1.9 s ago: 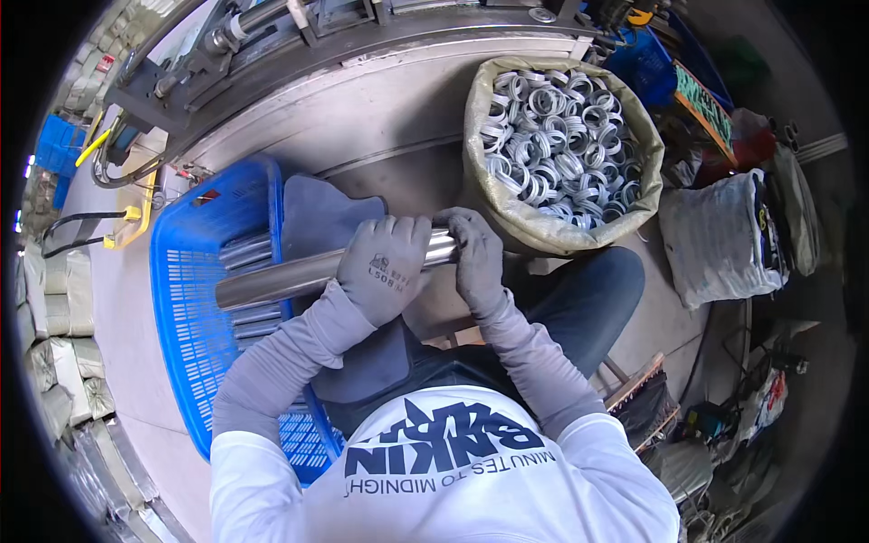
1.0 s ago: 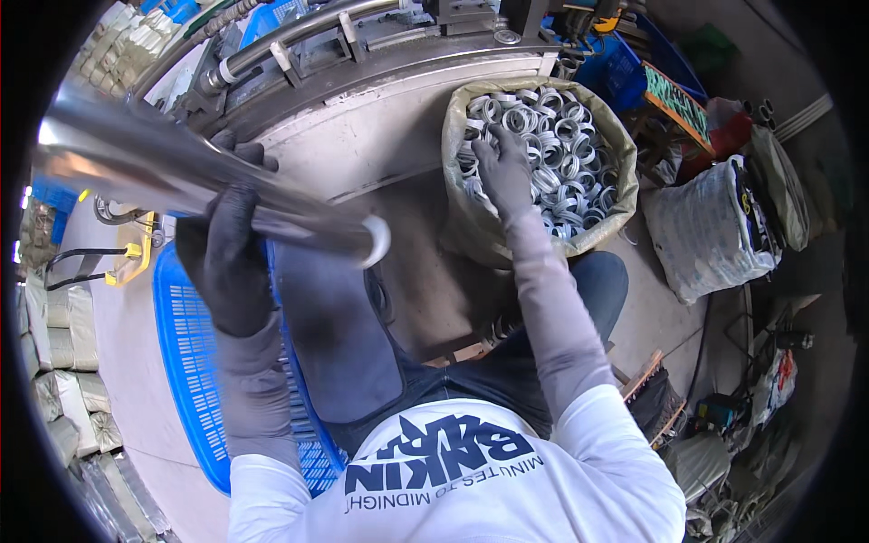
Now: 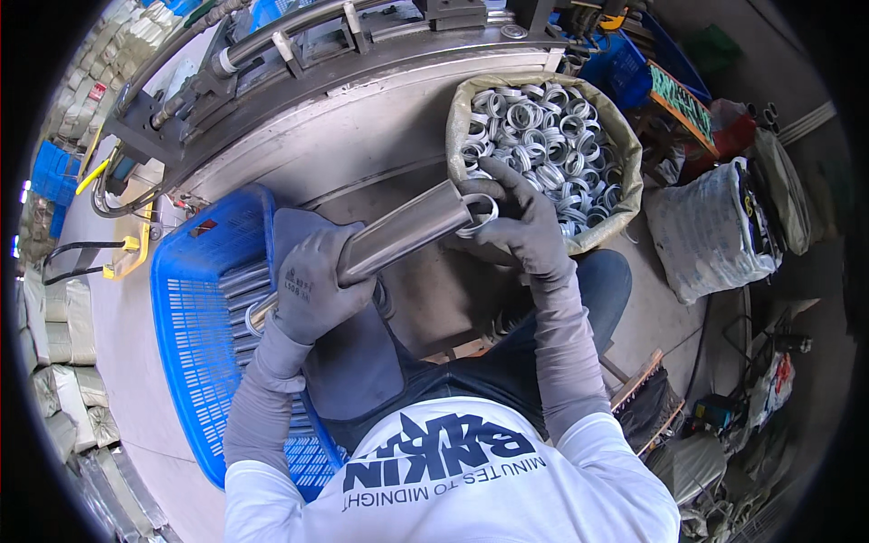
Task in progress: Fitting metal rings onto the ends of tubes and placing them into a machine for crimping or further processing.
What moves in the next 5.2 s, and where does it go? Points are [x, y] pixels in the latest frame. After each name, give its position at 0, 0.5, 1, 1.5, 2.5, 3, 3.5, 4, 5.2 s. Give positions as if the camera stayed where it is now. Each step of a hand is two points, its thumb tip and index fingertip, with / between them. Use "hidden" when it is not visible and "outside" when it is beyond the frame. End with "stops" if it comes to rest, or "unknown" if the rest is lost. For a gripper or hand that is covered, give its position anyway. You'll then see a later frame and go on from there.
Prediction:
shiny steel tube: [356, 258] [361, 266] [355, 266] [360, 265] [361, 271] [310, 41] [306, 21] [314, 15] [314, 15]
white metal ring: [257, 319] [248, 319] [242, 329] [242, 322] [245, 321] [198, 103] [218, 68] hidden hidden
white metal ring: [475, 214] [475, 222] [463, 214] [468, 225] [469, 234] [437, 14] outside outside outside
white metal ring: hidden hidden hidden hidden [532, 161] [539, 187] [527, 189] [555, 187] [509, 218]
left hand: [364, 277]/[357, 230] [377, 283]/[365, 240] [367, 281]/[359, 235] [377, 285]/[366, 247] [371, 290]/[366, 246] [324, 58]/[328, 17] [317, 28]/[323, 2] [267, 301]/[266, 292] [252, 308]/[228, 299]
right hand: [483, 221]/[478, 170] [475, 200]/[455, 194] [468, 186]/[476, 156] [518, 168]/[530, 154] [527, 178]/[523, 166] [543, 208]/[535, 160] [531, 201]/[520, 168] [543, 192]/[558, 161] [508, 213]/[500, 194]

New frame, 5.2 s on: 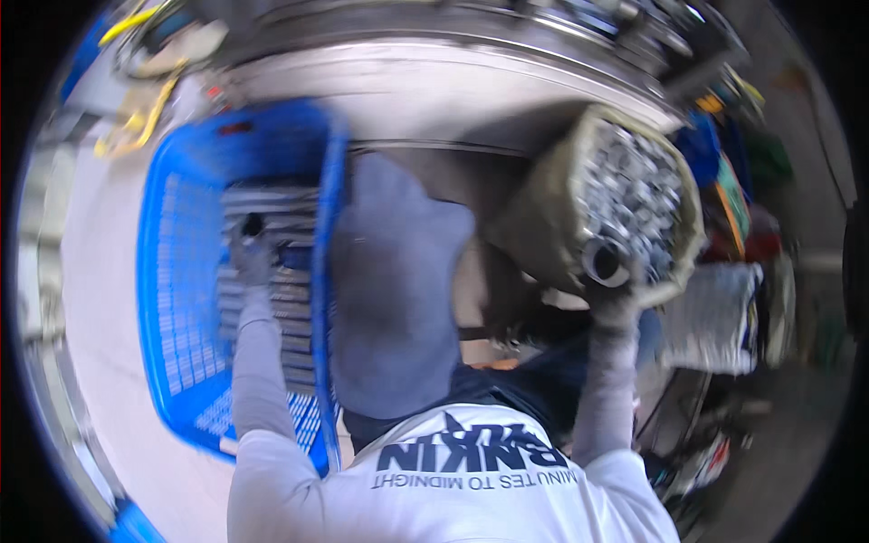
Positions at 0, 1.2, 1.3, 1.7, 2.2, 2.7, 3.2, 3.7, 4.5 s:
shiny steel tube: [251, 238] [520, 276] [519, 275] [482, 266] [513, 192] [497, 255] [496, 253] [514, 262] [490, 253]
white metal ring: [607, 262] [664, 313] [663, 310] [614, 294] [628, 267] [393, 297] [381, 288] [406, 289] [372, 278]
left hand: [271, 234]/[245, 215] [481, 285]/[497, 246] [485, 285]/[499, 246] [474, 289]/[488, 249] [441, 192]/[439, 125] [477, 263]/[489, 223] [485, 265]/[488, 233] [493, 270]/[500, 237] [475, 273]/[488, 232]
right hand: [612, 259]/[605, 235] [604, 271]/[592, 253] [609, 271]/[591, 252] [581, 253]/[560, 250] [581, 234]/[593, 211] [594, 206]/[605, 189] [603, 208]/[611, 207] [599, 251]/[599, 238] [575, 248]/[572, 224]

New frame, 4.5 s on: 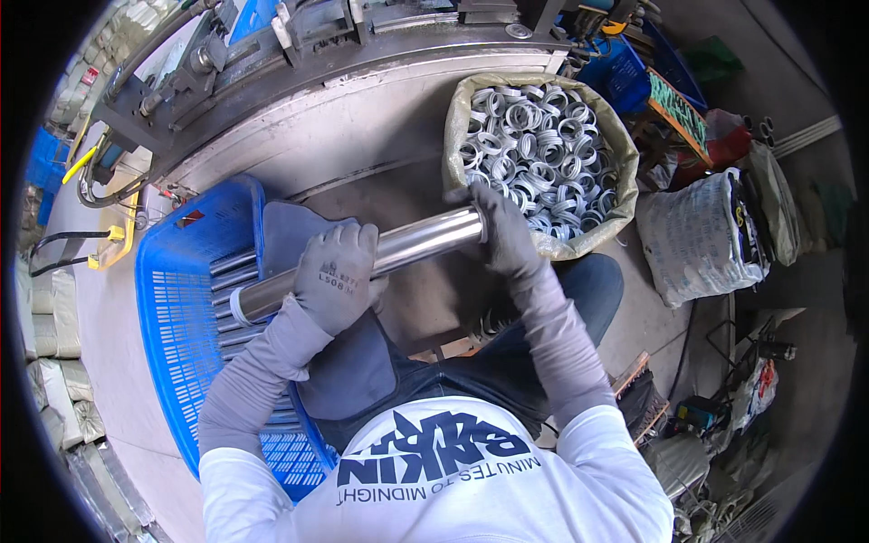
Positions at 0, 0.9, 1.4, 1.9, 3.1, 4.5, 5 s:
shiny steel tube: [361, 258] outside [317, 3] stops
shiny steel tube: hidden hidden hidden hidden [227, 274] [362, 249] [328, 189]
white metal ring: [239, 305] [210, 37] [225, 44] stops
white metal ring: [481, 223] outside outside outside stops
white metal ring: hidden hidden hidden [576, 183] [487, 230] [501, 235] [371, 273]
left hand: [376, 280]/[370, 240] outside [301, 71]/[305, 34] [288, 372]/[284, 365] [246, 295]/[227, 278] [387, 346]/[381, 303] [328, 240]/[305, 175]
right hand: [462, 222]/[457, 200] [546, 177]/[555, 177] [543, 179]/[535, 164] [558, 196]/[581, 163] [509, 202]/[464, 202] [492, 230]/[487, 204] [524, 165]/[539, 162]

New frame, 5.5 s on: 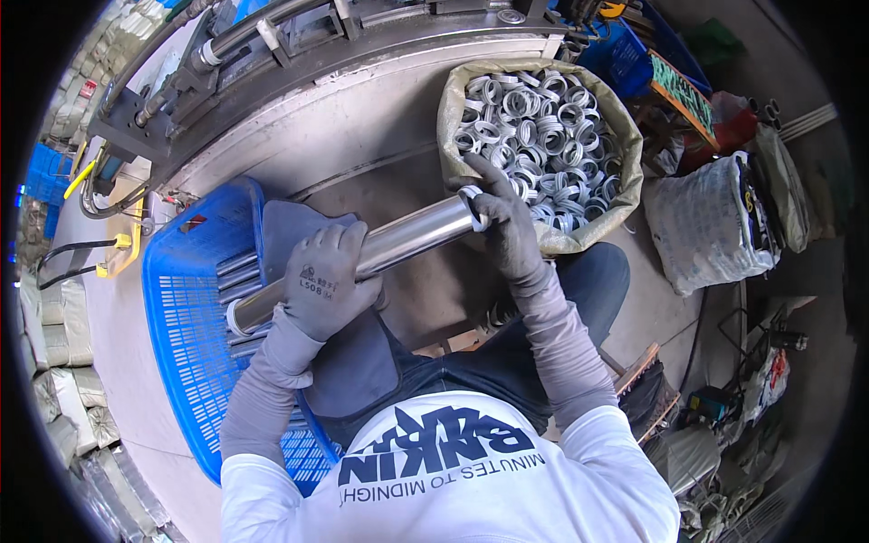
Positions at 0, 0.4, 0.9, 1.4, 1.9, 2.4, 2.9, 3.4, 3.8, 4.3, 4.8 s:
shiny steel tube: [356, 257] [344, 265] [342, 267] [335, 258] [307, 248] outside [237, 37] stops
shiny steel tube: hidden hidden hidden hidden hidden hidden hidden hidden hidden [231, 300] [318, 300]
white metal ring: [236, 318] [233, 319] [231, 315] [229, 325] [217, 325] [191, 55] hidden hidden hidden [209, 54] [209, 54]
white metal ring: [474, 208] [471, 218] [460, 226] [445, 194] [430, 181] outside outside outside hidden hidden hidden
white metal ring: hidden hidden hidden hidden [524, 170] [530, 190] [529, 192] [540, 180] [516, 186] [476, 214] [425, 256]
left hand: [370, 275]/[362, 228] [372, 279]/[361, 238] [376, 282]/[364, 241] [349, 269]/[336, 227] [338, 272]/[324, 223] [298, 5]/outside [298, 85]/[300, 52] [304, 381]/[299, 370] [324, 356]/[321, 343] [250, 302]/[226, 278] [397, 285]/[390, 249]
right hand: [479, 203]/[467, 180] [478, 199]/[446, 189] [461, 204]/[441, 203] [495, 147]/[523, 139] [529, 163]/[517, 147] [531, 190]/[522, 165] [513, 206]/[522, 176] [525, 194]/[538, 166] [496, 202]/[505, 170] [498, 180]/[448, 189] [432, 236]/[411, 233]

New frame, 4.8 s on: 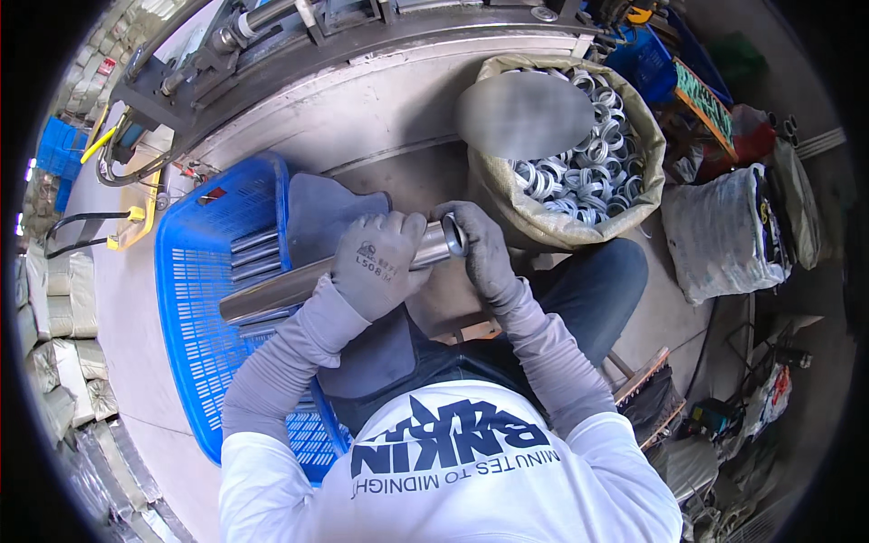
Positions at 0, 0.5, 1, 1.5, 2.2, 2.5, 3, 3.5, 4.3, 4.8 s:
shiny steel tube: [342, 273] [331, 276] [360, 206] [342, 87] [390, 223] [387, 227] [372, 227] [373, 224] [351, 15] outside
white metal ring: [454, 236] [433, 243] [508, 212] [412, 233] [261, 274] [260, 273] [248, 284] [251, 283] [218, 89] [236, 32]
white metal ring: hidden hidden hidden hidden [514, 193] [511, 195] [491, 182] [499, 181] outside outside
left hand: [424, 263]/[420, 226] [418, 270]/[415, 236] [382, 282]/[374, 239] [338, 165]/[307, 117] [395, 248]/[391, 204] [395, 253]/[391, 207] [373, 255]/[365, 210] [373, 260]/[362, 212] [350, 46]/[351, 2] outside
right hand: [463, 216]/[440, 213] [442, 224]/[428, 218] [501, 194]/[474, 187] [517, 187]/[525, 172] [519, 178]/[490, 171] [500, 184]/[487, 174] [496, 157]/[500, 134] [525, 141]/[532, 133] [581, 167]/[561, 143] [570, 170]/[556, 150]

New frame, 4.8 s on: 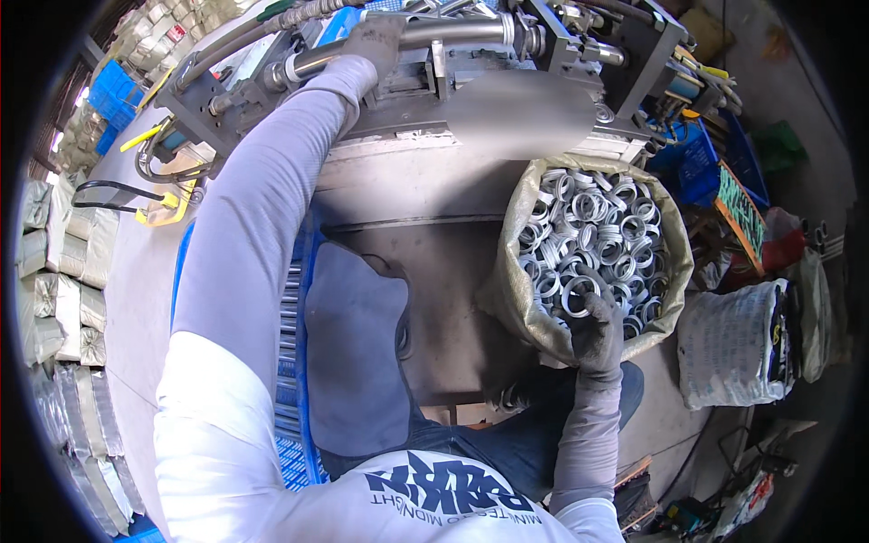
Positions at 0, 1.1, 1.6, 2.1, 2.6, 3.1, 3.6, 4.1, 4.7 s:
shiny steel tube: [401, 35] [409, 80] stops
shiny steel tube: hidden hidden [305, 355] [334, 337] [381, 343] [382, 344] [273, 252] [388, 313] [404, 327]
white metal ring: [581, 296] [603, 289] [541, 307] [517, 324] [499, 343] [494, 337] [408, 347] [282, 358] [279, 352]
white metal ring: hidden hidden hidden hidden hidden hidden hidden [564, 263] [525, 315]
left hand: [398, 52]/[405, 18] [322, 386]/[320, 375] [314, 359]/[308, 347] [346, 346]/[346, 309] [416, 358]/[418, 327] [432, 391]/[442, 351] [297, 276]/[289, 215] [397, 334]/[392, 293] [404, 345]/[410, 301]
right hand: [588, 300]/[581, 271] [583, 302]/[593, 272] [572, 295]/[542, 278] [540, 298]/[509, 292] [495, 329]/[486, 314] [495, 323]/[488, 309] [539, 282]/[557, 244] [560, 292]/[580, 243] [515, 324]/[514, 281]

